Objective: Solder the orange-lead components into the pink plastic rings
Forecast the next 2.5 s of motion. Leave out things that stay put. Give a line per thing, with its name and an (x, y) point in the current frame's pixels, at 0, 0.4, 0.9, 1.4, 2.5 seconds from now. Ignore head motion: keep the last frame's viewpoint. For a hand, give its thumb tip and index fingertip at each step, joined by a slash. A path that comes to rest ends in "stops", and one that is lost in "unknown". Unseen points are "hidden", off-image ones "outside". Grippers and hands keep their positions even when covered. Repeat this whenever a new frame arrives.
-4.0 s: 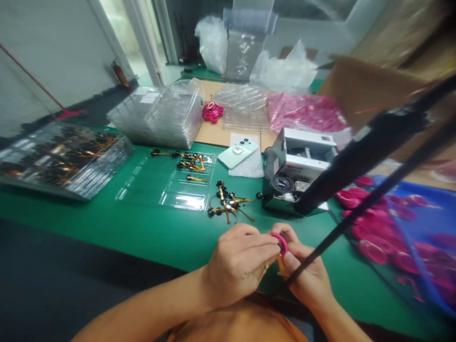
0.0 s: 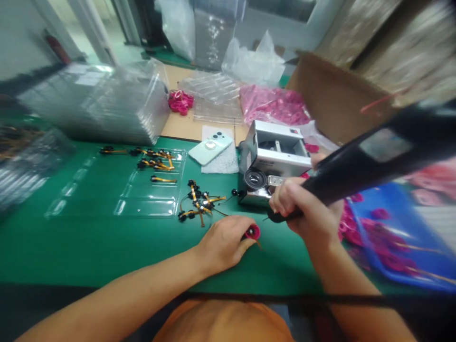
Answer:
black electric screwdriver: hidden hidden (330, 194) (336, 188) (292, 152)
pink plastic ring: (252, 232) (255, 231) (256, 229) (256, 233) (423, 268)
black component with orange lead: (252, 235) (255, 233) (257, 232) (257, 237) (447, 277)
left hand: (255, 239)/(256, 232) (256, 241)/(256, 223) (256, 241)/(255, 222) (258, 246)/(258, 224) (232, 190)/(234, 192)

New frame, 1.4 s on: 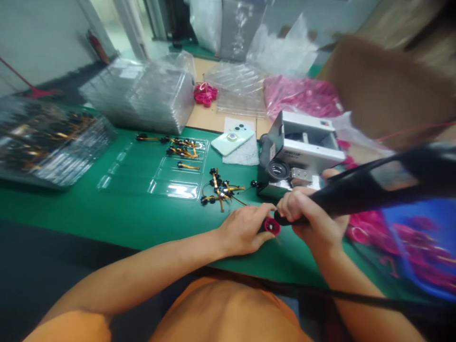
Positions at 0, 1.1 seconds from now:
black electric screwdriver: (370, 185) (320, 145)
pink plastic ring: (271, 226) outside
black component with orange lead: (272, 230) outside
left hand: (275, 237)/(276, 215) (252, 180)/(253, 183)
right hand: (294, 192)/(300, 200) (359, 228)/(369, 232)

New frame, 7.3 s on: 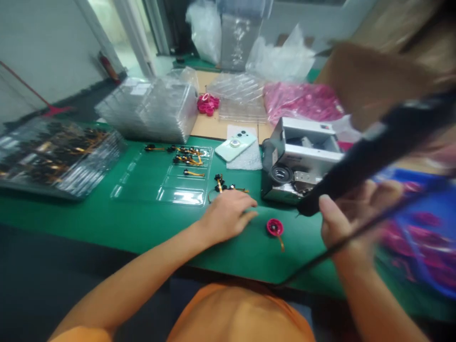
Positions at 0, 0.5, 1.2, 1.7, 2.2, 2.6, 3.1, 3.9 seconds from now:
pink plastic ring: (274, 227) (303, 227) outside hidden hidden hidden hidden hidden
pink plastic ring: hidden hidden hidden (352, 217) (281, 233) (277, 232) (278, 238) (280, 238)
black component with orange lead: (279, 237) (304, 229) outside hidden hidden hidden hidden hidden
black component with orange lead: hidden hidden (228, 183) (255, 212) (251, 217) (264, 229) (276, 239) (279, 246)
left hand: (256, 215)/(257, 209) (221, 188)/(222, 191) (228, 187)/(222, 167) (252, 211)/(243, 207) (251, 212)/(260, 213) (271, 232)/(274, 233) (278, 238)/(279, 244) (280, 245)/(278, 241)
right hand: (321, 197)/(349, 185) (296, 229)/(299, 220) (390, 221)/(394, 224) (345, 220)/(346, 220) (267, 231)/(278, 231) (273, 236)/(273, 235) (267, 241)/(279, 245) (326, 200)/(349, 187)

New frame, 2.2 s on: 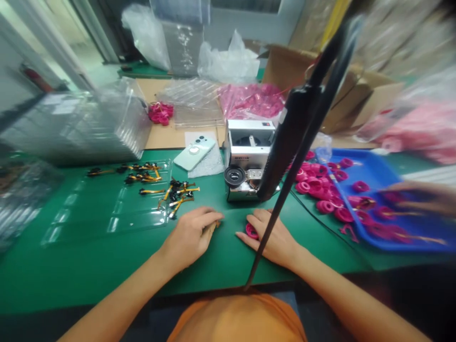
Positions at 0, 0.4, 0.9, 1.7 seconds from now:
black component with orange lead: (216, 224) (229, 234) (242, 241) (246, 247)
left hand: (215, 219)/(225, 218) (236, 234)/(239, 235) (243, 239)/(246, 245) (246, 245)/(246, 241)
right hand: (238, 232)/(249, 229) (242, 236)/(243, 235) (239, 242)/(250, 243) (271, 195)/(290, 177)

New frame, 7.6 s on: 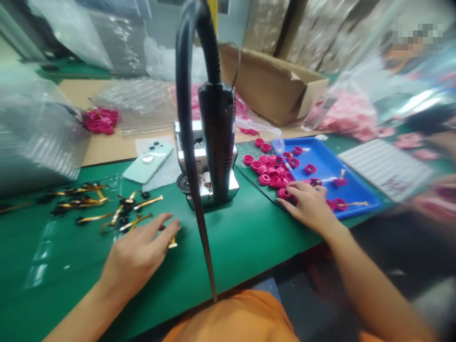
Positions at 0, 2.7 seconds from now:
pink plastic ring: (284, 194) (190, 239)
black component with orange lead: (172, 239) (195, 255)
left hand: (160, 232)/(177, 226) (194, 251)/(197, 247)
right hand: (280, 196)/(283, 195) (215, 221)/(220, 222)

